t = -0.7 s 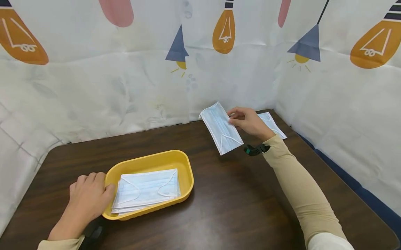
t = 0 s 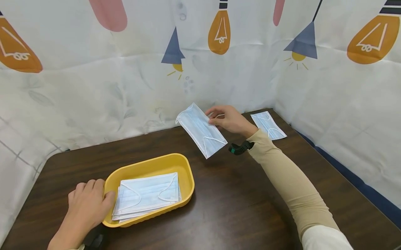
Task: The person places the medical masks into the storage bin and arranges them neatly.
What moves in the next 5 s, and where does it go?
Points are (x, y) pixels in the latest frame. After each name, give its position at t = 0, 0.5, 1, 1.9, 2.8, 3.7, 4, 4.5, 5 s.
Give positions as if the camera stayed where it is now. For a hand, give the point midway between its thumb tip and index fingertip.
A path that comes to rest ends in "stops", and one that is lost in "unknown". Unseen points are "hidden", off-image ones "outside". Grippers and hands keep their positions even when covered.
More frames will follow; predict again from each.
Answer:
light blue medical mask: (201, 131) (185, 134) (169, 138) (147, 153) (146, 167) (145, 177) (146, 180) (148, 184) (148, 190)
right hand: (201, 119) (182, 122) (166, 126) (140, 139) (137, 155) (132, 164) (132, 169) (134, 172) (133, 180)

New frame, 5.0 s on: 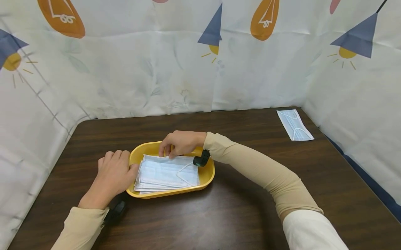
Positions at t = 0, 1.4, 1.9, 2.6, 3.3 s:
right hand: (158, 159) (166, 148) (181, 136) (213, 116) (252, 107)

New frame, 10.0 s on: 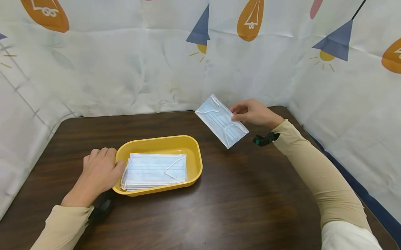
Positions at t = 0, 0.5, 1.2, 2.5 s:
light blue medical mask: (221, 121) (207, 125) (185, 130) (162, 164)
right hand: (225, 116) (211, 119) (189, 124) (160, 153)

